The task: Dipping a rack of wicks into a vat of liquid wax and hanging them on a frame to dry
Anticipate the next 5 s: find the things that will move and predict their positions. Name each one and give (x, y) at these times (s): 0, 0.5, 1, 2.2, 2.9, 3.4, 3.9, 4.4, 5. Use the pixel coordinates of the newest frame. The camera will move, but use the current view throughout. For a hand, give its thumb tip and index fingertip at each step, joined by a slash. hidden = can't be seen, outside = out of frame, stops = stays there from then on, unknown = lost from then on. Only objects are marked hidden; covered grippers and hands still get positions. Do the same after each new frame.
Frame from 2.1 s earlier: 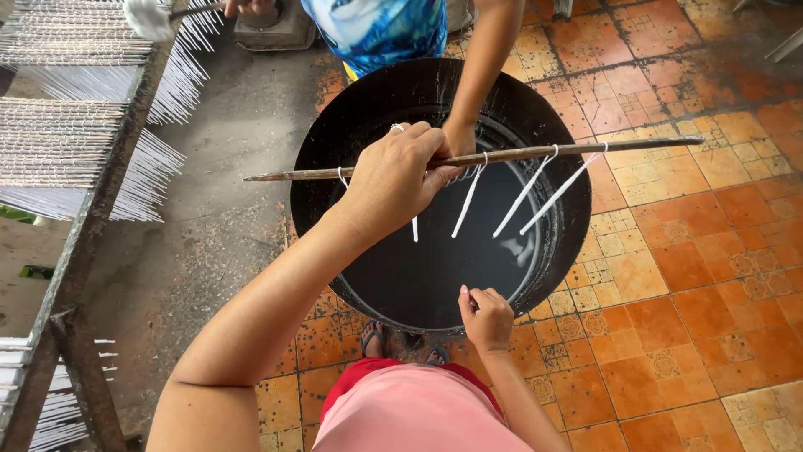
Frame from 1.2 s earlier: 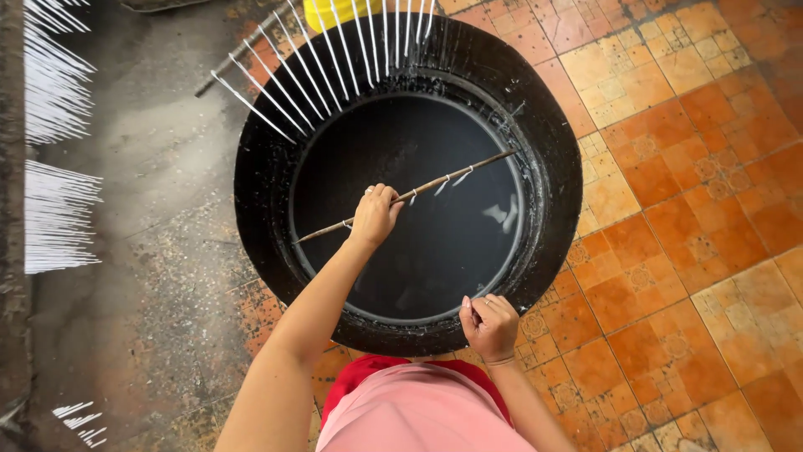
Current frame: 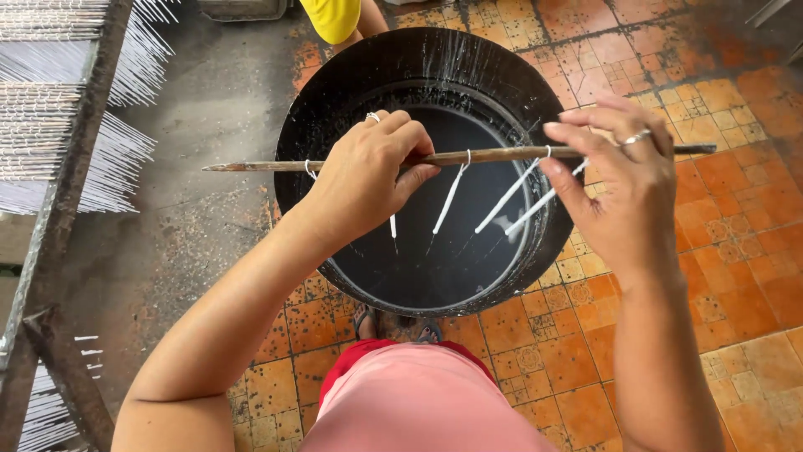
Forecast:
wooden rod with five wicks: (459, 158) (462, 182) (465, 194) (409, 115) (410, 176) (415, 123) (425, 74) (431, 36) (447, 55)
left hand: (435, 169)/(423, 160) (441, 195)/(428, 182) (438, 211)/(425, 195) (395, 119)/(401, 116) (398, 176)/(400, 176) (397, 122)/(402, 125) (395, 69)/(400, 78) (377, 35)/(397, 38) (390, 53)/(408, 55)
right hand: (542, 159)/(553, 128) (516, 195)/(508, 169) (504, 206)/(498, 186) (447, 276)/(445, 264) (447, 274)/(443, 265) (450, 281)/(441, 273) (449, 286)/(445, 288) (448, 285)/(451, 300) (447, 285)/(451, 304)

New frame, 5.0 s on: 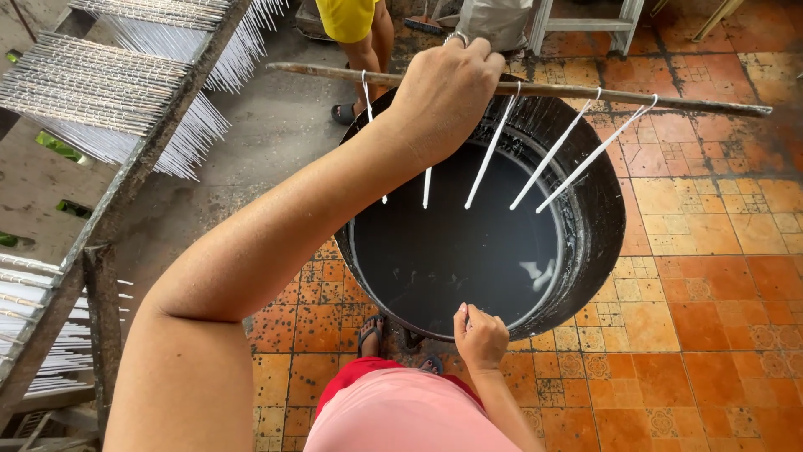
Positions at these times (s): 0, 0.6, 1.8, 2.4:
wooden rod with five wicks: (517, 88) (483, 127) (452, 189) (475, 120)
left hand: (467, 77)/(482, 82) (456, 122)/(466, 125) (434, 191)/(443, 186) (454, 118)/(462, 119)
right hand: (466, 307)/(466, 327) (469, 304)/(463, 316) (470, 294)/(464, 304) (470, 309)/(462, 323)

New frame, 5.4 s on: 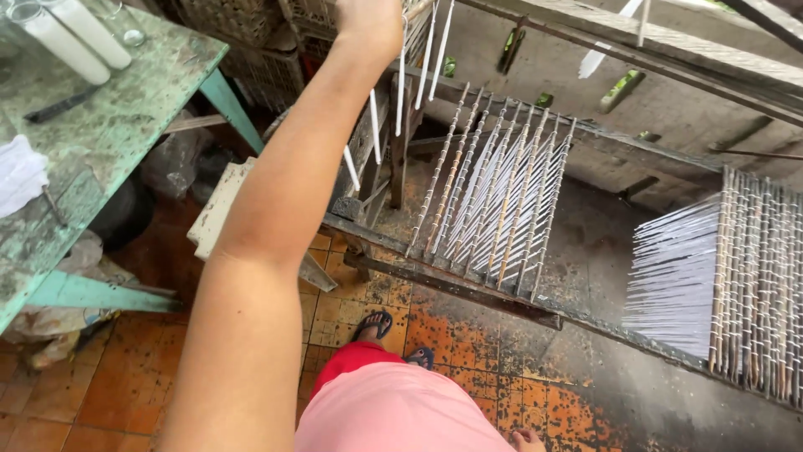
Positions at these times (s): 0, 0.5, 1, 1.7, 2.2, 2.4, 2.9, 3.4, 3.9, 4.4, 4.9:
wooden rod with five wicks: (399, 50) (407, 112) (411, 159) (410, 168) (400, 176) (400, 176) (400, 176) (400, 176) hidden hidden hidden
wooden rod with many wicks: (438, 169) (438, 169) (438, 169) (438, 169) (438, 169) (441, 164) (460, 122) (575, 264) outside hidden hidden
left hand: (392, 47)/(387, 34) (402, 116)/(403, 112) (401, 158)/(398, 152) (414, 160)/(396, 144) (445, 182)/(427, 183) (443, 178)/(431, 178) (468, 115)/(458, 113) (639, 251)/(618, 266) outside unknown

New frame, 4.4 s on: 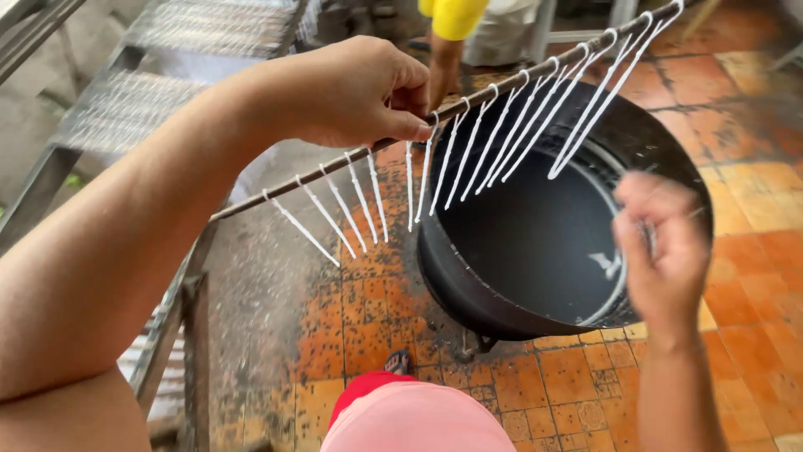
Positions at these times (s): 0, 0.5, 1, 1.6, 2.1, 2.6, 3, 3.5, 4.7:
wooden rod with many wicks: (439, 116) (577, 88) (714, 79) (753, 73) (596, 110) (522, 209) (519, 227) (518, 217) (657, 150)
left hand: (428, 134)/(397, 133) (533, 99)/(517, 92) (658, 86)/(637, 84) (712, 80)/(688, 77) (577, 117)/(568, 109) (507, 215)/(506, 207) (503, 232)/(503, 225) (506, 221)/(505, 213) (641, 158)/(636, 142)
right hand: (620, 211)/(627, 203) (733, 88)/(754, 55) (733, 197)/(738, 169) (686, 221)/(675, 208) (619, 285)/(612, 288) (616, 274)/(618, 278) (616, 272)/(617, 278) (618, 274)/(619, 278) (703, 163)/(704, 153)

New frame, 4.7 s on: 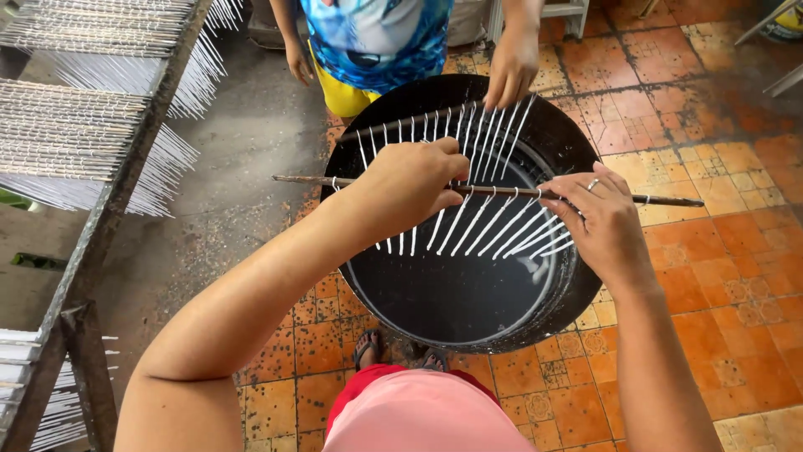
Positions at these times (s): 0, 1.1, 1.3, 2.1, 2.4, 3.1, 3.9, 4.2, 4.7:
wooden rod with many wicks: (483, 190) (476, 246) (465, 257) (449, 196) (438, 206) (432, 228) (466, 177) (493, 201) (492, 251)
left hand: (459, 202)/(456, 183) (451, 253)/(438, 245) (452, 263)/(442, 258) (411, 202)/(428, 203) (419, 207)/(423, 209) (412, 232)/(421, 228) (423, 181)/(442, 182) (462, 209)/(460, 203) (468, 253)/(466, 247)
right hand: (542, 200)/(545, 188) (524, 259)/(519, 242) (516, 274)/(527, 237) (481, 306)/(481, 327) (481, 301)/(481, 324) (485, 299)/(485, 321) (473, 317)/(482, 341) (468, 320)/(476, 338) (469, 320)/(476, 339)

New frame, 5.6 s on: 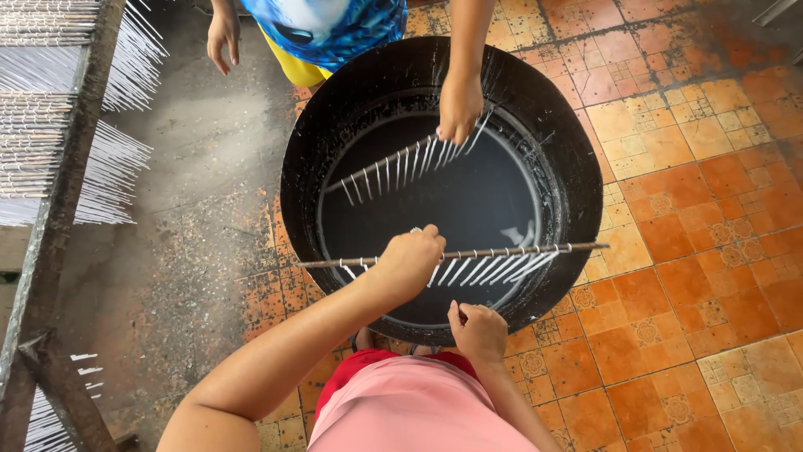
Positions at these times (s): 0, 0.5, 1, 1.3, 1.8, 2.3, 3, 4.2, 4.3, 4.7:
wooden rod with many wicks: (453, 255) (421, 179) (414, 221) (414, 193) (432, 166) (460, 203) (468, 219) (423, 199) (423, 213) (422, 215)
left hand: (434, 261)/(432, 253) (395, 187)/(405, 185) (399, 225)/(404, 221) (406, 199)/(404, 196) (404, 169)/(413, 172) (419, 207)/(429, 209) (436, 225)/(434, 211) (409, 200)/(412, 200) (408, 215)/(411, 215) (404, 221)/(413, 216)

